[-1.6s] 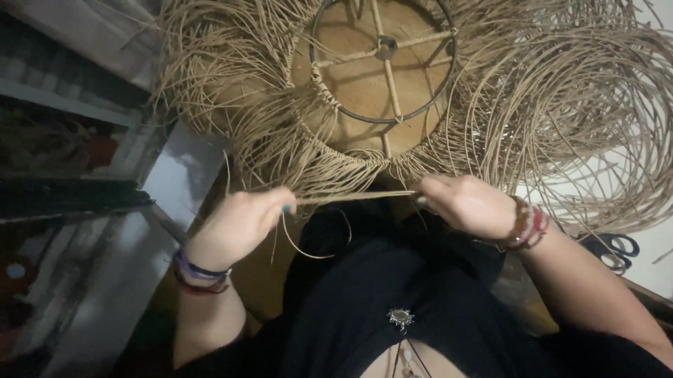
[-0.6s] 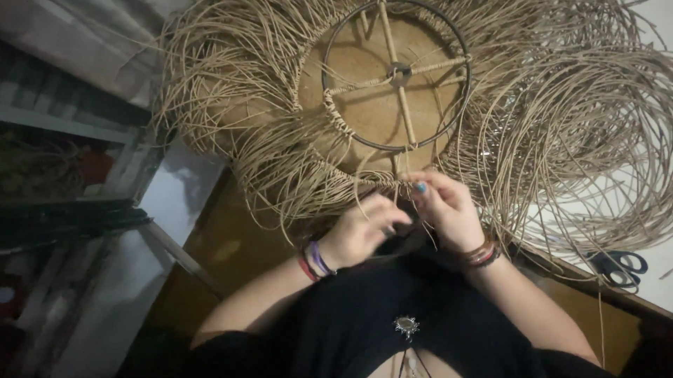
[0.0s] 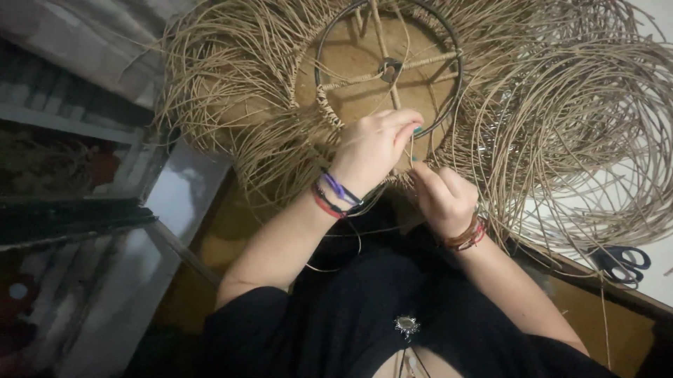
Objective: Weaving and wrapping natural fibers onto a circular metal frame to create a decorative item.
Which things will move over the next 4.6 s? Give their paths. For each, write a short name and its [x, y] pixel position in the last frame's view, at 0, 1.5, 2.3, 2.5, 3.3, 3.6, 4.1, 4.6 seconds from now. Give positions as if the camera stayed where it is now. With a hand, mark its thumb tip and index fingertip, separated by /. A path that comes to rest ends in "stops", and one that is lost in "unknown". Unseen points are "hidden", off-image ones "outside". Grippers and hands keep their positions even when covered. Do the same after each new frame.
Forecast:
tan fiber strand: [410, 155] [391, 157] [380, 142] [378, 143] [361, 168] [353, 168] [310, 152] hidden
left hand: [417, 125]/[423, 121] [399, 198]/[398, 169] [305, 65]/[317, 104] [311, 58]/[321, 98] [346, 177]/[354, 201] [334, 177]/[333, 205] [269, 147]/[285, 162] [351, 221]/[357, 225]
right hand: [419, 173]/[415, 167] [402, 171]/[389, 173] [401, 184]/[398, 182] [405, 185]/[402, 186] [390, 193]/[386, 187] [378, 148]/[373, 139] [346, 137]/[378, 151] [376, 165]/[374, 142]

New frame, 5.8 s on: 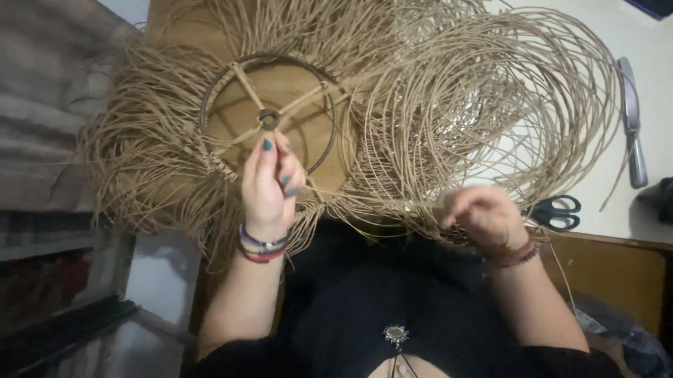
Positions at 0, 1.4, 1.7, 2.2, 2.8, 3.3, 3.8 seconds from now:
tan fiber strand: [316, 103] [403, 310] [385, 339] [350, 351] [350, 333] [347, 341] [295, 219]
left hand: [266, 140]/[284, 150] [390, 162]/[408, 159] [366, 233]/[385, 229] [251, 152]/[272, 145] [322, 187]/[346, 177] [303, 156]/[323, 165] [185, 186]/[185, 179]
right hand: [468, 215]/[452, 213] [483, 151]/[456, 165] [425, 160]/[405, 177] [361, 230]/[353, 244] [363, 212]/[361, 231] [341, 193]/[347, 192] [398, 215]/[398, 214]

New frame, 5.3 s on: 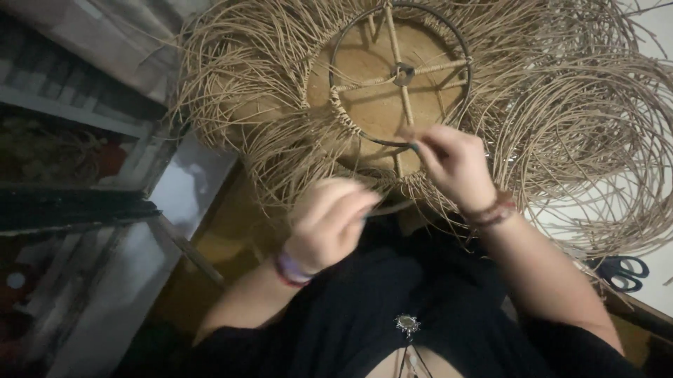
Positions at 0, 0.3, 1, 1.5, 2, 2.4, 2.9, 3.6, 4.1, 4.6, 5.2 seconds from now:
tan fiber strand: [394, 208] [388, 153] [407, 170] [402, 162] [399, 184] [371, 216] [309, 172] [333, 152] [391, 150] [385, 167] [375, 219]
left hand: [368, 209]/[378, 198] [383, 170]/[383, 148] [401, 208]/[404, 209] [399, 133]/[398, 105] [377, 193]/[390, 144] [327, 268]/[332, 209] [364, 150]/[379, 179] [359, 158]/[375, 189] [336, 71]/[342, 109] [318, 183]/[328, 200] [353, 178]/[364, 159]
right hand: [405, 141]/[402, 141] [395, 136]/[400, 140] [419, 196]/[400, 179] [419, 170]/[415, 168] [408, 181]/[399, 183] [401, 178]/[395, 181] [404, 167]/[392, 164] [397, 171]/[390, 166] [399, 184]/[397, 179] [389, 189]/[366, 176] [377, 198]/[373, 212]

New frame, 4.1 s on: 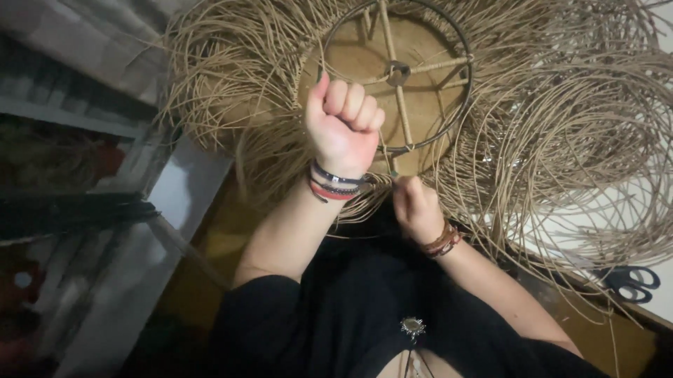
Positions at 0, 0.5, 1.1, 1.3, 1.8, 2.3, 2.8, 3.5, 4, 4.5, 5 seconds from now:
tan fiber strand: [386, 155] [379, 174] [369, 228] [375, 178] [376, 169] [323, 153] [339, 145] [303, 144] hidden hidden hidden
tan fiber strand: hidden hidden hidden hidden hidden hidden hidden hidden hidden [514, 146] [545, 87]
left hand: [325, 75]/[331, 115] [308, 192]/[319, 210] [343, 189]/[357, 166] [369, 152]/[388, 144] [368, 171]/[384, 181] [301, 158]/[306, 154] [321, 124]/[304, 88] [263, 154]/[269, 118] [380, 196]/[395, 194] [509, 173]/[495, 162] [503, 128]/[517, 133]
right hand: [396, 189]/[394, 183] [384, 197]/[360, 182] [372, 204]/[368, 218] [382, 223]/[387, 221] [386, 157]/[383, 151] [357, 145]/[365, 146] [354, 148]/[362, 146] [345, 137]/[343, 124] [393, 189]/[389, 160] [526, 239]/[523, 223] [519, 237]/[509, 221]

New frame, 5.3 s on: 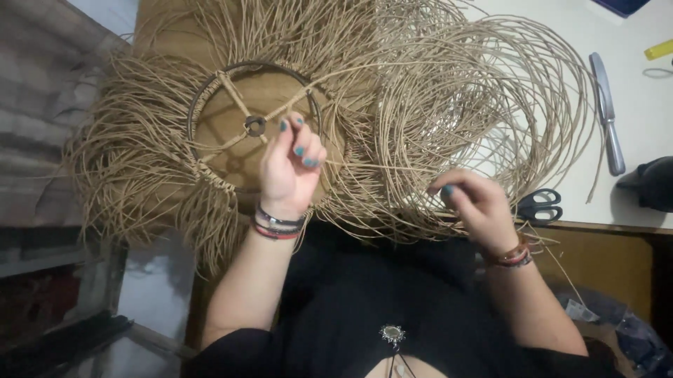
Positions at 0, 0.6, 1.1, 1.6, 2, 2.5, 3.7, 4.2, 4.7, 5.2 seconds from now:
tan fiber strand: [321, 82] [289, 98] [393, 174] [433, 197] [415, 289] [454, 303] [370, 364] [292, 237] [321, 225] [303, 225]
left hand: [282, 121]/[295, 127] [233, 127]/[255, 124] [329, 177]/[348, 147] [385, 222]/[411, 218] [456, 70]/[464, 74] [431, 164]/[428, 182] [295, 147]/[323, 158] [169, 207]/[174, 216] [303, 243]/[300, 241] [244, 242]/[265, 229]
right hand: [449, 185]/[432, 185] [461, 178]/[458, 164] [478, 196]/[452, 193] [457, 120]/[451, 124] [464, 159]/[462, 169] [469, 105]/[459, 115] [355, 195]/[343, 203] [376, 207]/[375, 203] [351, 213]/[341, 214] [354, 211]/[362, 219]

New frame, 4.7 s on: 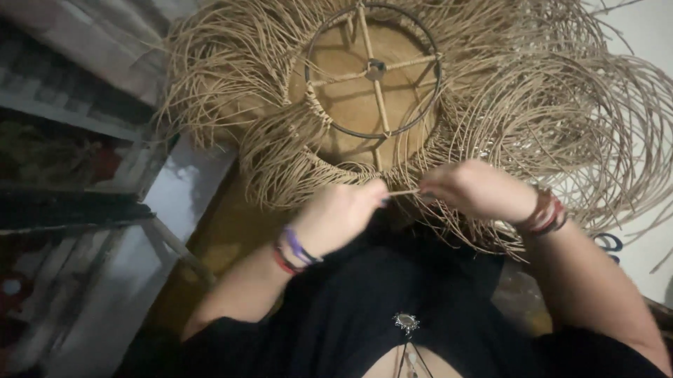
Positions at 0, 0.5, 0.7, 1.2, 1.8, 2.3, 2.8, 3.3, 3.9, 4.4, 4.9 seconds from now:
tan fiber strand: [400, 193] [378, 187] [371, 188] [386, 201] [378, 176] [377, 152] [358, 190] [374, 154] [366, 142] [360, 164] [361, 149]
left hand: [380, 202]/[379, 199] [323, 180]/[345, 177] [317, 182]/[338, 180] [364, 148]/[369, 113] [385, 218]/[395, 212] [384, 124]/[393, 120] [309, 183]/[317, 170] [383, 161]/[391, 161] [326, 63]/[326, 98] [341, 227]/[343, 244] [353, 137]/[373, 130]
right hand: [431, 193]/[419, 192] [428, 194]/[430, 204] [429, 200]/[421, 196] [376, 117]/[372, 103] [388, 183]/[365, 170] [389, 166]/[385, 161] [391, 170]/[381, 176] [383, 163]/[373, 160] [384, 182]/[382, 176] [369, 178]/[346, 177] [390, 171]/[379, 151]

